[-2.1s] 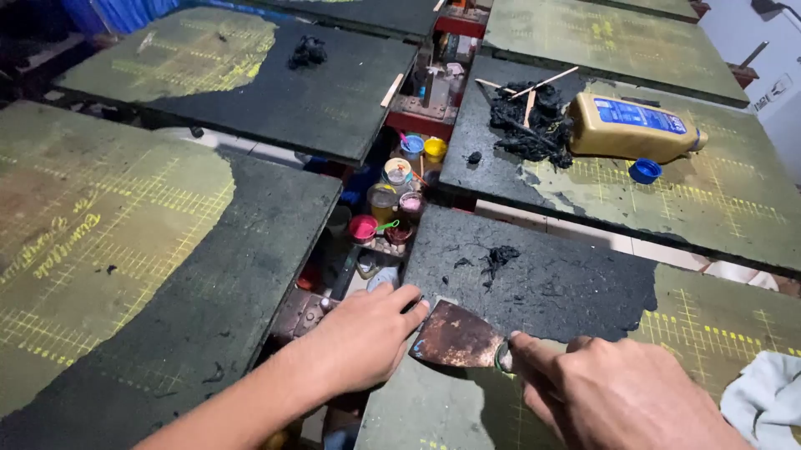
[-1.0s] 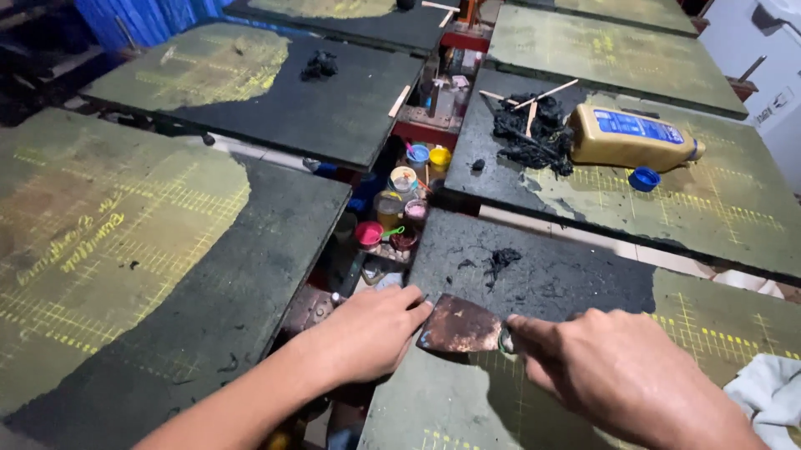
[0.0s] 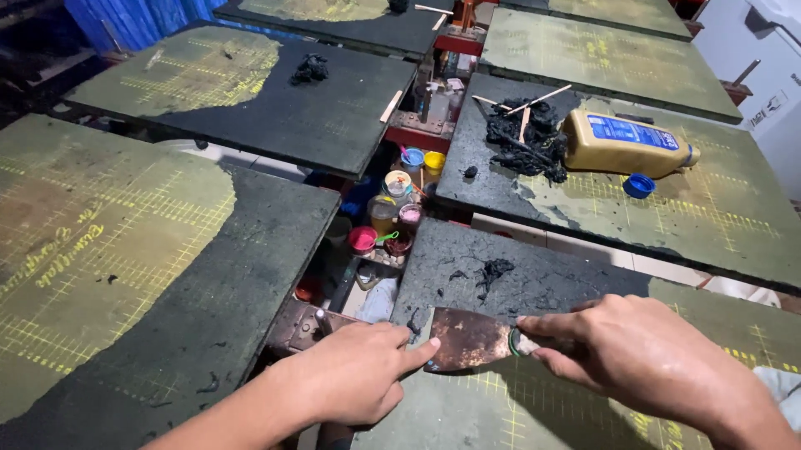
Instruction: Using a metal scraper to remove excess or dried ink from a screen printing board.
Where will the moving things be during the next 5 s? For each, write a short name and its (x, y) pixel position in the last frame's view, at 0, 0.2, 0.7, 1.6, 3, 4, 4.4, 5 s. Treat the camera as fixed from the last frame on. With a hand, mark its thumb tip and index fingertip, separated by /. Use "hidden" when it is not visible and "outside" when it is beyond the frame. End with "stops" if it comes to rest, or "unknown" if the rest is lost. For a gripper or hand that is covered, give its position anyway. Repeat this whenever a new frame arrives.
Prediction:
left hand: (398, 384)/(436, 344) (399, 384)/(434, 344) (401, 386)/(428, 347) (404, 395)/(430, 341) (406, 407)/(429, 342) (418, 343)/(414, 341) (404, 338)/(413, 302) (391, 333)/(413, 300)
right hand: (533, 353)/(523, 330) (532, 354)/(520, 332) (529, 350)/(515, 331) (527, 360)/(517, 336) (533, 337)/(514, 322) (531, 363)/(524, 339) (533, 363)/(535, 353) (540, 366)/(559, 368)

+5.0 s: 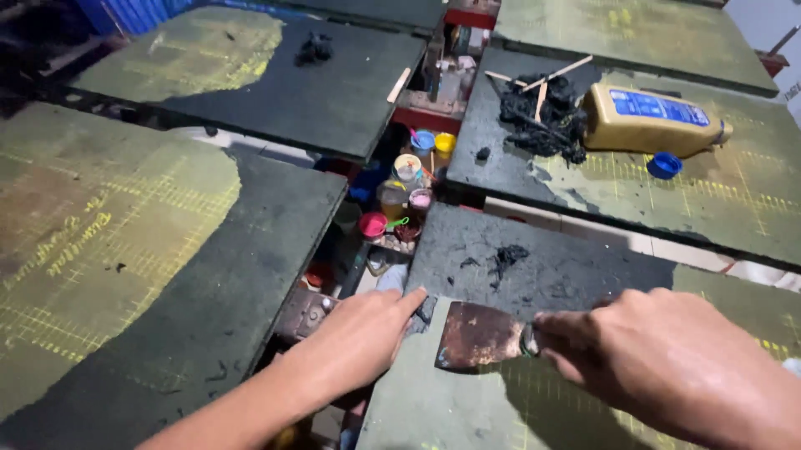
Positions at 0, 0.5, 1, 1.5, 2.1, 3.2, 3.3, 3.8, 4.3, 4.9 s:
rusty metal scraper: (516, 339) (510, 328) (503, 321) (519, 336) (505, 328) (522, 324) (507, 321) (504, 319) (535, 320) (525, 311)
left hand: (400, 320)/(422, 286) (380, 325)/(422, 284) (387, 321)/(418, 298) (404, 312)/(408, 297) (405, 313)/(413, 278) (399, 314)/(419, 281) (397, 316)/(419, 283) (377, 317)/(419, 289) (414, 288)/(422, 266) (441, 290)/(430, 309)
right hand: (555, 355)/(575, 358) (550, 353)/(555, 348) (538, 334)/(560, 337) (560, 352)/(554, 340) (540, 346)/(563, 344) (561, 341)/(537, 315) (542, 338)/(526, 317) (534, 340)/(541, 328) (575, 338)/(571, 301) (555, 328)/(553, 304)

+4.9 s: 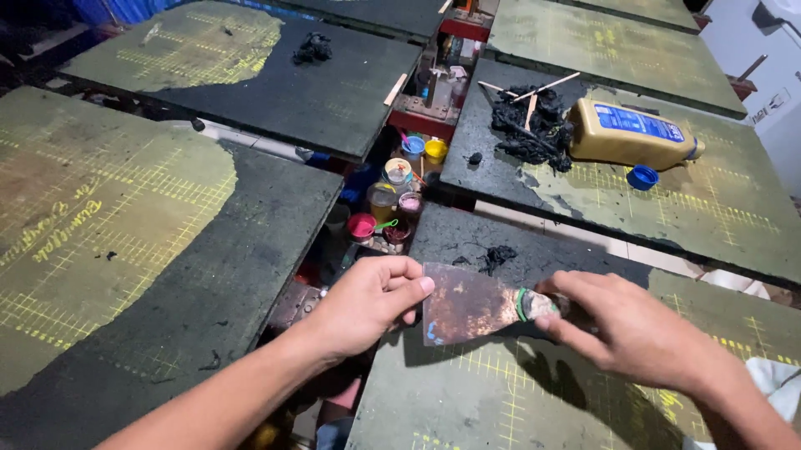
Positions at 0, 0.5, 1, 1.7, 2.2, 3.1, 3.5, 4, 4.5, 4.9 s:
rusty metal scraper: (511, 305) (542, 280) (510, 297) (499, 274) (494, 270) (515, 255) (500, 272) (498, 271) (496, 273) (503, 271)
left hand: (433, 284)/(421, 301) (416, 303)/(425, 285) (421, 346)/(405, 312) (409, 326)/(410, 279) (408, 322)/(403, 291) (394, 310)/(415, 264) (407, 320)/(425, 284) (395, 311)/(418, 266) (393, 309)/(417, 256) (411, 326)/(422, 287)
right hand: (538, 322)/(536, 301) (523, 332)/(499, 247) (480, 298)/(461, 281) (456, 259)/(500, 279) (450, 259)/(493, 274) (472, 238)/(504, 262) (455, 262)/(491, 273) (450, 260)/(494, 283) (452, 254)/(489, 281) (457, 258)/(494, 274)

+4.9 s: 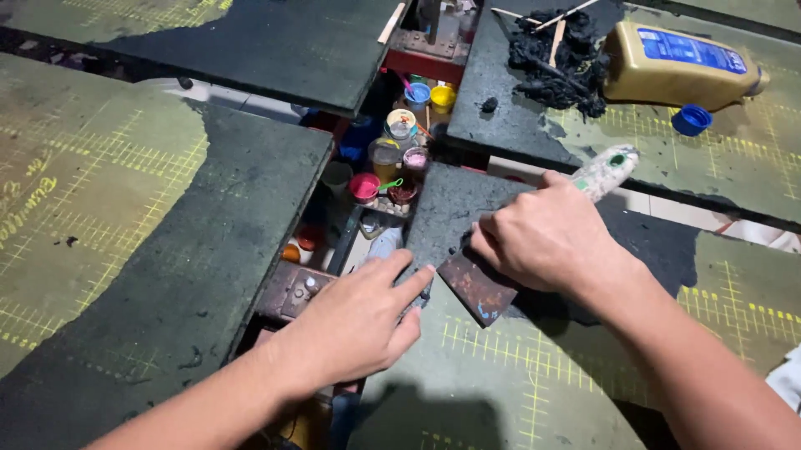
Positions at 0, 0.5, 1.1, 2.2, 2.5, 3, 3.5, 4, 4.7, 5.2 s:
rusty metal scraper: (526, 244) (520, 239) (519, 242) (523, 246) (523, 243) (523, 243) (529, 236) (526, 239) (510, 254) (527, 246)
left hand: (417, 314)/(429, 266) (412, 338)/(422, 281) (399, 330)/(422, 282) (416, 320)/(423, 276) (417, 321)/(424, 277) (417, 322)/(424, 278) (412, 323)/(421, 278) (400, 319)/(424, 257) (396, 326)/(422, 258) (401, 331)/(422, 273)
right hand: (470, 230)/(514, 247) (468, 234)/(513, 250) (463, 232)/(505, 249) (473, 231)/(501, 226) (471, 232)/(499, 227) (470, 227)/(498, 235) (476, 221)/(503, 228) (479, 222)/(496, 239) (454, 243)/(482, 242) (472, 231)/(503, 229)

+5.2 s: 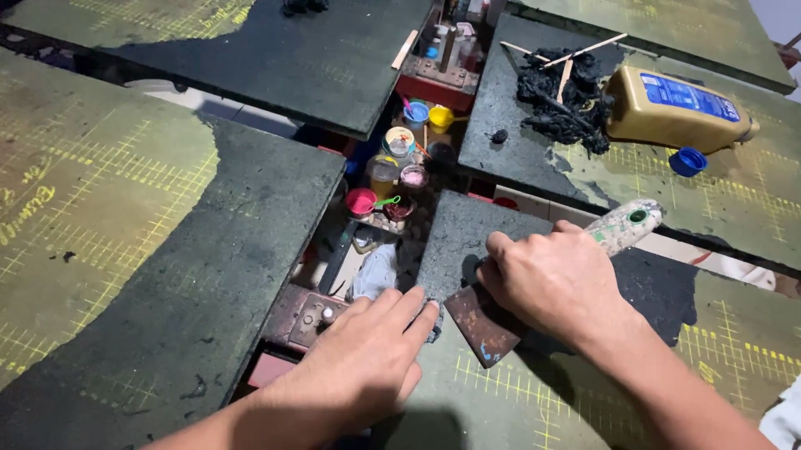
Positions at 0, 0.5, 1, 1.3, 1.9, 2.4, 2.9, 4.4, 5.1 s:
rusty metal scraper: (538, 283) (533, 279) (569, 253) (542, 288) (530, 355) (549, 370) (533, 359) (534, 356) (542, 325)
left hand: (411, 365)/(433, 306) (415, 360)/(436, 307) (439, 354)/(452, 304) (439, 348)/(443, 306) (409, 367)/(437, 328) (412, 360)/(432, 323) (406, 360)/(422, 335) (429, 316)/(447, 286) (431, 330)/(429, 332)
right hand: (483, 265)/(514, 264) (470, 267)/(505, 266) (528, 244)/(564, 242) (522, 315)/(499, 237) (500, 382)/(479, 321) (496, 394)/(485, 342) (480, 382)/(490, 347) (536, 368)/(474, 320) (521, 344)/(491, 298)

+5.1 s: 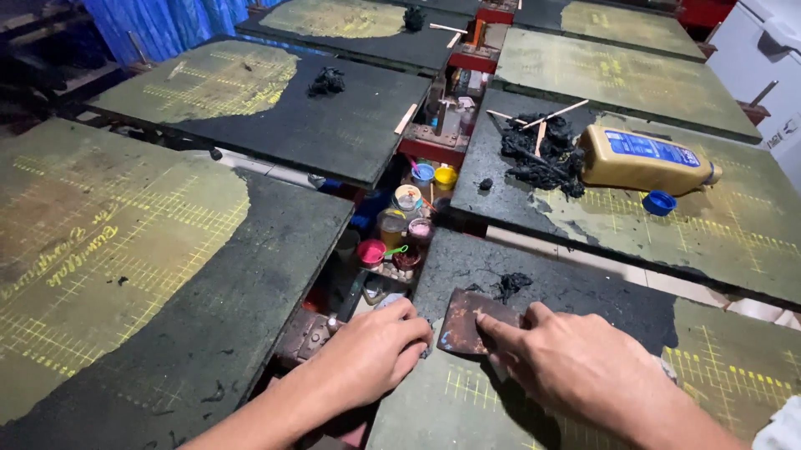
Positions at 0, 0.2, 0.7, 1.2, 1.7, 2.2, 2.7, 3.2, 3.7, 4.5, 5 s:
rusty metal scraper: (522, 339) (520, 357) (514, 364) (506, 360) (537, 379) (508, 393) (509, 394) (497, 391) (499, 380) (491, 382) (485, 405)
left hand: (423, 346)/(422, 349) (423, 342)/(420, 347) (424, 346)/(418, 348) (419, 342)/(418, 342) (416, 341)/(435, 317) (438, 391)/(443, 353) (444, 370)/(439, 354) (419, 347)/(420, 349) (417, 348)/(416, 347) stops
right hand: (503, 356)/(477, 317) (483, 374)/(472, 336) (500, 389)/(479, 356) (476, 375)/(476, 351) (534, 415)/(500, 344) (504, 376)/(460, 356) outside/(481, 377) (478, 386)/(472, 380) (471, 389)/(456, 370) (463, 388)/(459, 376) (455, 416)/(436, 389)

